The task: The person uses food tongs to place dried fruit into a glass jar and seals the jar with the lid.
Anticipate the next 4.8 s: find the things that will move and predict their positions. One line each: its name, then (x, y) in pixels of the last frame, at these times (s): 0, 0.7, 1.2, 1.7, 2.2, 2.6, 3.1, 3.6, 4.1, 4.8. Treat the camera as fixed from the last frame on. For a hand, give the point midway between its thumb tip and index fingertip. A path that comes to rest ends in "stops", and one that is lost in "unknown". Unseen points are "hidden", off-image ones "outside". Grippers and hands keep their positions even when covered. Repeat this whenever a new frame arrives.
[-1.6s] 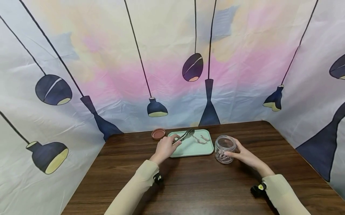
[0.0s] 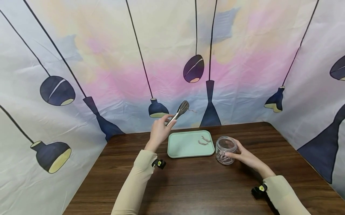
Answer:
metal food tongs: (176, 116) (188, 116) (196, 119) (201, 124) (201, 131) (202, 135) (203, 140) (204, 143) stops
dried fruit strip: (192, 111) (205, 113) (215, 116) (219, 124) (219, 132) (220, 138) (220, 142) (222, 146) (222, 147) hidden
left hand: (171, 118) (183, 119) (192, 121) (197, 127) (196, 134) (197, 139) (198, 143) (199, 146) stops

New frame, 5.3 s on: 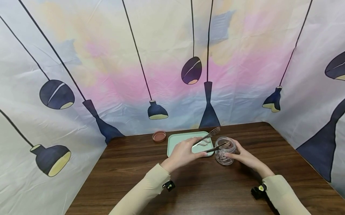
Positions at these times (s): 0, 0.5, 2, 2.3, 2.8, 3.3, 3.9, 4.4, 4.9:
metal food tongs: (207, 144) (208, 144) (185, 126) (183, 128) (186, 133) (190, 140) (193, 147) stops
left hand: (201, 146) (201, 146) (180, 128) (179, 130) (182, 134) (185, 141) (187, 148) stops

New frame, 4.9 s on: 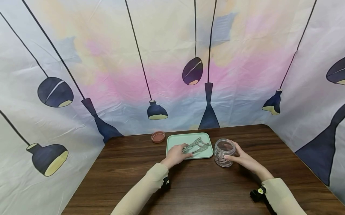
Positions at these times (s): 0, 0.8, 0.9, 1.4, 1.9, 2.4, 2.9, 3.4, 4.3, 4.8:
metal food tongs: (192, 149) (192, 149) (192, 148) (192, 148) (191, 148) (188, 142) (187, 141) (187, 140) (182, 118) (176, 107)
dried fruit strip: (204, 143) (204, 144) (204, 144) (204, 144) (204, 144) (204, 141) (203, 141) (202, 141) (196, 117) (189, 104)
left hand: (187, 151) (188, 151) (188, 151) (188, 151) (187, 150) (185, 144) (183, 143) (183, 141) (177, 120) (171, 108)

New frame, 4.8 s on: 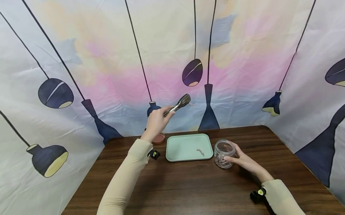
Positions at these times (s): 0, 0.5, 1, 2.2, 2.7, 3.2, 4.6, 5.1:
metal food tongs: (176, 107) (182, 104) (191, 106) (207, 123) (208, 131) (209, 136) (211, 143) (211, 144)
dried fruit strip: (189, 105) (195, 102) (207, 104) (223, 126) (224, 135) (224, 139) hidden hidden
left hand: (170, 109) (176, 106) (185, 107) (202, 125) (203, 133) (204, 138) (206, 145) (206, 146)

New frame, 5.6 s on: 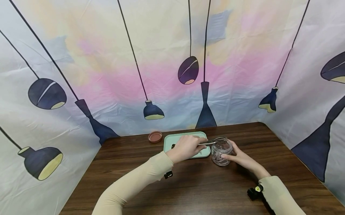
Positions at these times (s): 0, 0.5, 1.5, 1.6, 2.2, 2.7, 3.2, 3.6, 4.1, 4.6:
metal food tongs: (208, 143) (210, 143) (212, 146) (210, 144) (192, 138) (182, 139) (174, 147) (172, 151) (174, 150) (178, 150)
left hand: (204, 145) (204, 144) (206, 146) (205, 145) (186, 139) (177, 141) (170, 148) (167, 151) (169, 151) (174, 152)

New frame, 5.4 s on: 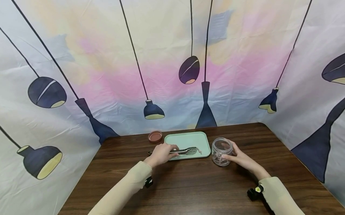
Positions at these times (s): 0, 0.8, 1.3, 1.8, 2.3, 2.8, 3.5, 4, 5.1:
metal food tongs: (178, 151) (176, 151) (177, 149) (180, 150) (185, 151) (186, 152) (186, 150) (185, 140) (179, 126)
dried fruit strip: (199, 150) (199, 150) (199, 150) (199, 150) (199, 150) (199, 149) (199, 148) (200, 137) hidden
left hand: (175, 154) (173, 153) (174, 151) (175, 151) (181, 152) (181, 154) (181, 152) (180, 143) (174, 129)

